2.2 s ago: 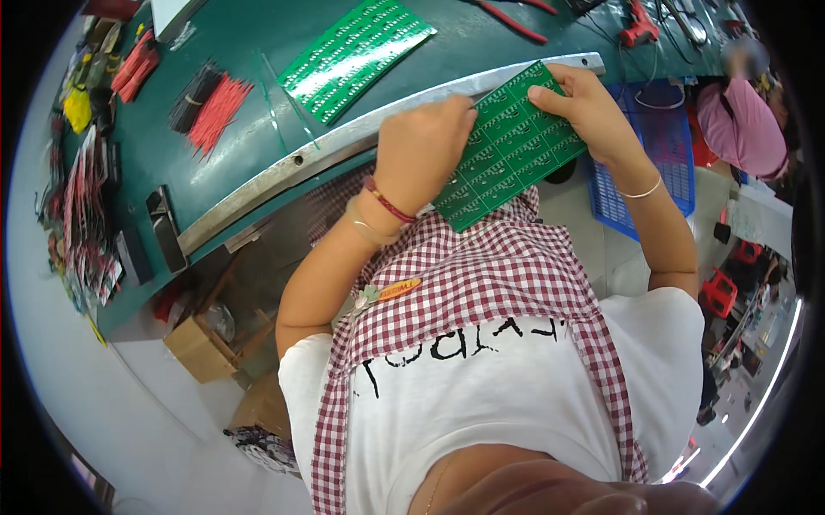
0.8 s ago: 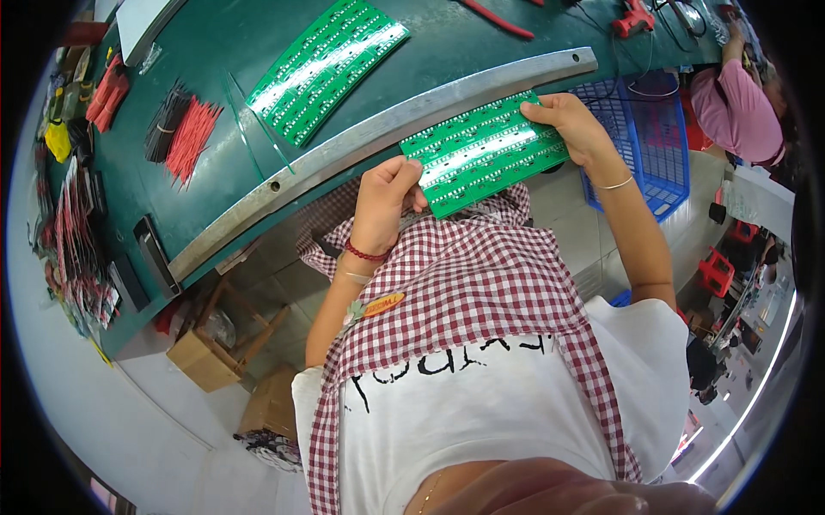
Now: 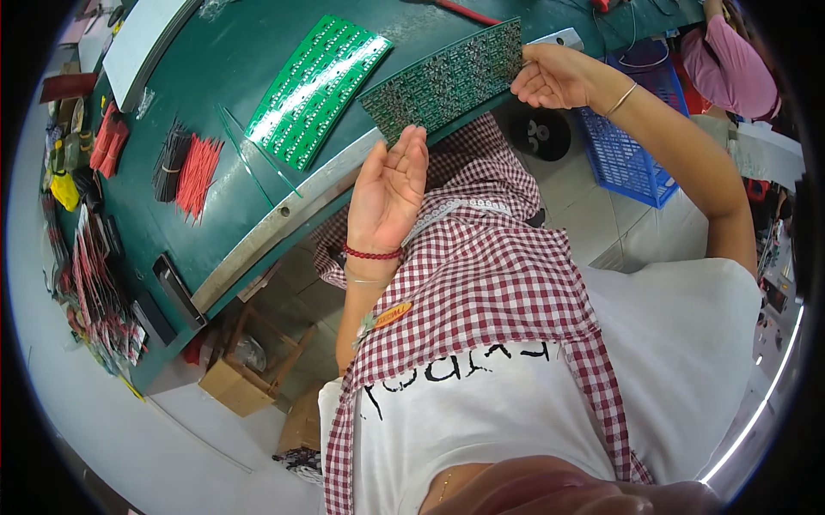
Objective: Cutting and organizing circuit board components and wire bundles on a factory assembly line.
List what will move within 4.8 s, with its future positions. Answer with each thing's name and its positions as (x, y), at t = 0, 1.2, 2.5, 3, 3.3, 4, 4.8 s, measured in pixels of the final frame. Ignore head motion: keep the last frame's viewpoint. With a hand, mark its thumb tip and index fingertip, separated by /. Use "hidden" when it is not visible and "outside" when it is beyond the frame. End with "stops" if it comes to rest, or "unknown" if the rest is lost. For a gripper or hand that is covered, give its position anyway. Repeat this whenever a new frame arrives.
green circuit board panel: (445, 81) (460, 121) (465, 144) (463, 139) (468, 138) (470, 138) (460, 145)
left hand: (378, 142)/(407, 130) (396, 75)/(388, 67) (428, 176)/(436, 169) (415, 176)/(425, 172) (421, 174)/(431, 171) (425, 173)/(434, 170) (410, 173)/(420, 172)
right hand: (522, 52)/(514, 88) (453, 34)/(471, 42) (531, 93)/(512, 91) (513, 117)/(514, 113) (518, 116)/(519, 113) (519, 114)/(520, 111) (514, 121)/(512, 116)

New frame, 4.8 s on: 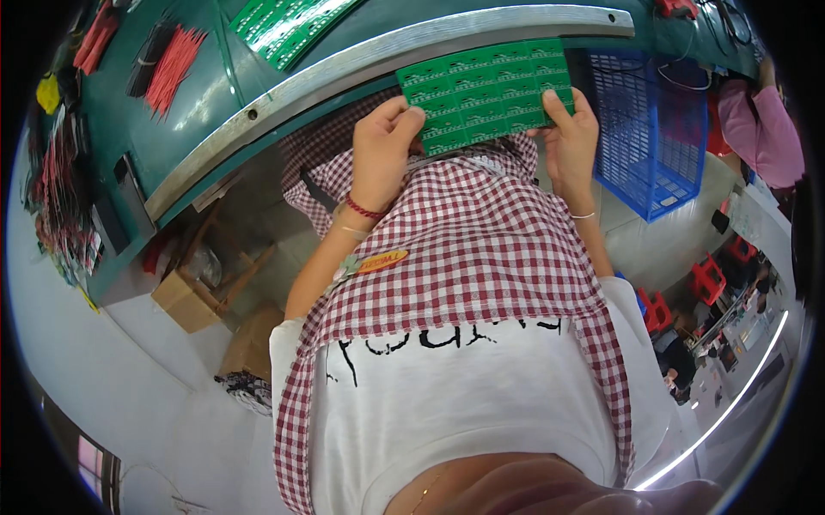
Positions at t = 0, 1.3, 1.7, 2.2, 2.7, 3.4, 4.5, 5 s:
green circuit board panel: (486, 95) (494, 100) (504, 105) (511, 102) (519, 76) (539, 113) hidden outside
green circuit board panel: (291, 23) (291, 23) (291, 23) (291, 23) (291, 23) (291, 23) (291, 23) (292, 2)
thin green board edge strips: (225, 57) (225, 57) (225, 57) (225, 57) (225, 57) (225, 57) (216, 23) (208, 41)
left hand: (421, 110)/(433, 112) (378, 117)/(384, 106) (427, 93)/(446, 71) (437, 93)/(458, 71) (447, 98)/(466, 65) (420, 93)/(463, 45) (249, 37)/(220, 24) (235, 63)/(225, 42)
right hand: (553, 91)/(550, 84) (518, 37)/(523, 40) (523, 37)/(523, 43) (530, 40)/(538, 52) (543, 46)/(544, 55) (592, 72)/(584, 65) outside outside

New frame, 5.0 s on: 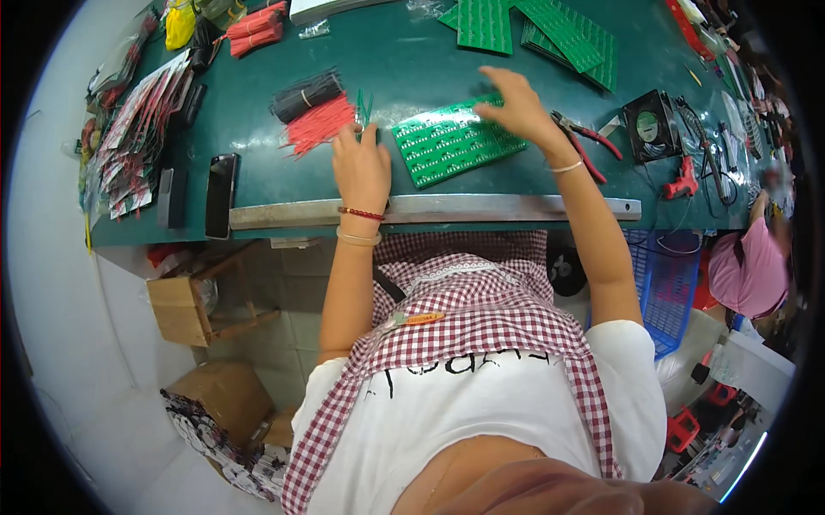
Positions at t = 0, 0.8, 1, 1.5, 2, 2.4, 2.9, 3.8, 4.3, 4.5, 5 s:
green circuit board panel: (458, 139) (537, 248) (534, 252) (533, 254) (524, 250) (536, 250) (543, 251) (566, 277) (576, 256) (573, 254) (616, 198)
thin green board edge strips: (365, 116) (376, 151) stops
left hand: (372, 146)/(374, 125) (496, 253)/(499, 248) (495, 252)/(499, 252) (497, 253)/(505, 251) (484, 253)/(489, 253) (466, 252)/(504, 232) (489, 244)/(511, 227) (526, 249)/(554, 227) (539, 209)/(541, 203) (449, 126)/(456, 135) (529, 223)/(524, 198)
right hand: (480, 101)/(494, 64) (596, 237)/(596, 229) (588, 249)/(584, 242) (584, 243)/(578, 236) (571, 242)/(564, 235) (573, 234)/(570, 241) (565, 213)/(561, 226) (600, 241)/(588, 239) (584, 205)/(595, 203) (602, 208)/(614, 214) (610, 267)/(611, 236)

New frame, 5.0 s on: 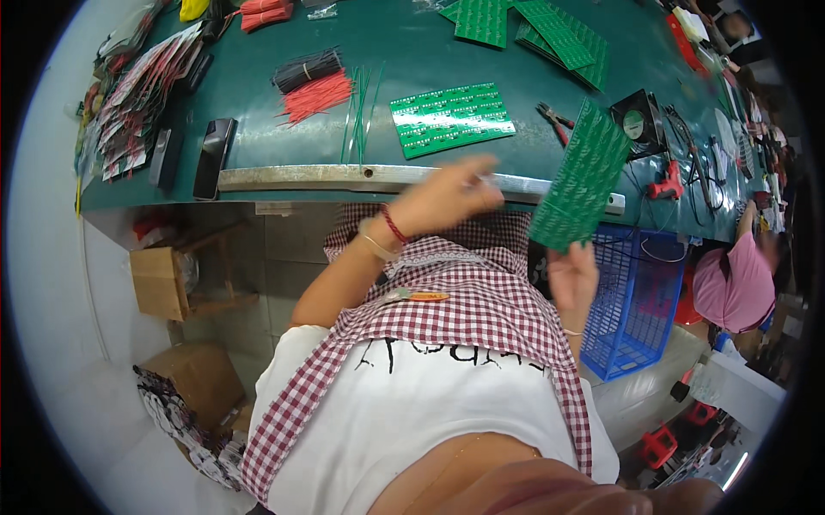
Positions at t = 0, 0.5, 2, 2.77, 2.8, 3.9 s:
green circuit board panel: (580, 176) (587, 203) (521, 238) (522, 240) (523, 240) (543, 240)
left hand: (493, 195)/(490, 174) (512, 208)/(519, 210) (488, 234)/(489, 235) (484, 228)/(491, 230) (485, 227)/(491, 229) (497, 233)/(516, 212)
right hand: (576, 245)/(578, 217) (562, 238)/(560, 217) (566, 225)/(559, 226) (565, 223)/(555, 228) (566, 224)/(555, 230) (568, 210)/(565, 224)

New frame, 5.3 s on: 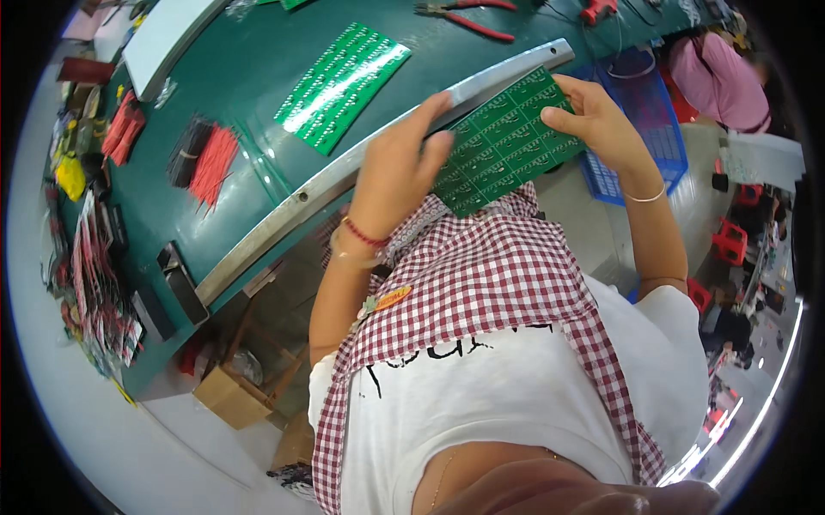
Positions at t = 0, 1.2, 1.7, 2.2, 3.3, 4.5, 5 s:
green circuit board panel: (507, 142) outside outside stops
green circuit board panel: (342, 88) (342, 88) (354, 82) (472, 168) (483, 164) (529, 157) (529, 167)
thin green board edge strips: (264, 165) (221, 144) (255, 169) stops
left hand: (444, 136)/(446, 98) (253, 165)/(232, 155) (318, 123)/(270, 106) (420, 186)/(430, 194) (427, 174)/(433, 149) (480, 166)/(477, 144) (478, 166)/(479, 145)
right hand: (542, 112)/(524, 92) outside (389, 28)/(387, 27) (517, 132)/(504, 130) (509, 118)/(501, 127) (532, 102)/(534, 121) (535, 108)/(535, 129)

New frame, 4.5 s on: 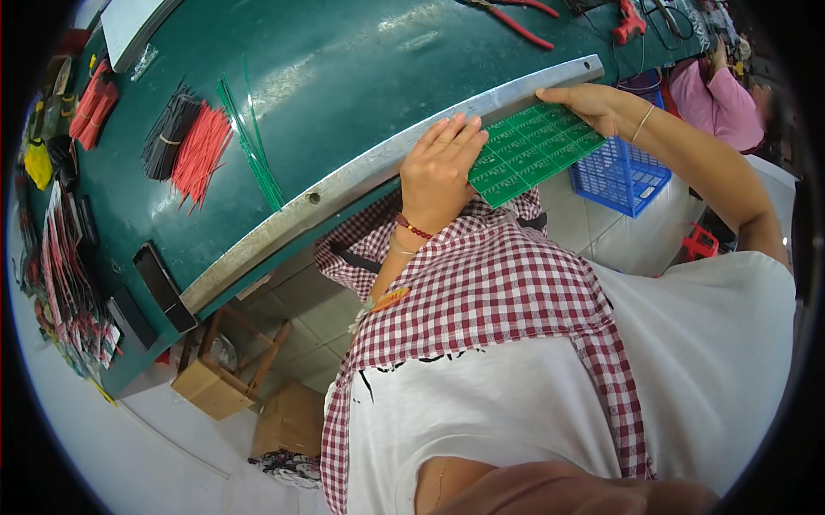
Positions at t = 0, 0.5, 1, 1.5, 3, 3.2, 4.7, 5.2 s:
green circuit board panel: (531, 151) (530, 159) (534, 164) (542, 159) (536, 143) (527, 145) (481, 155) (482, 153)
left hand: (483, 157)/(483, 134) (483, 157)/(485, 135) (477, 153)/(485, 132) (483, 150)/(490, 134) (493, 114)/(482, 109) (487, 122)/(474, 116) (425, 161)/(434, 160) (424, 159)/(435, 164)
right hand: (536, 95)/(534, 114) (539, 101)/(535, 121) (536, 94)/(535, 120) (539, 99)/(540, 123) (572, 96)/(549, 94) (550, 100)/(532, 102) (518, 107)/(503, 113) (518, 105)/(504, 110)

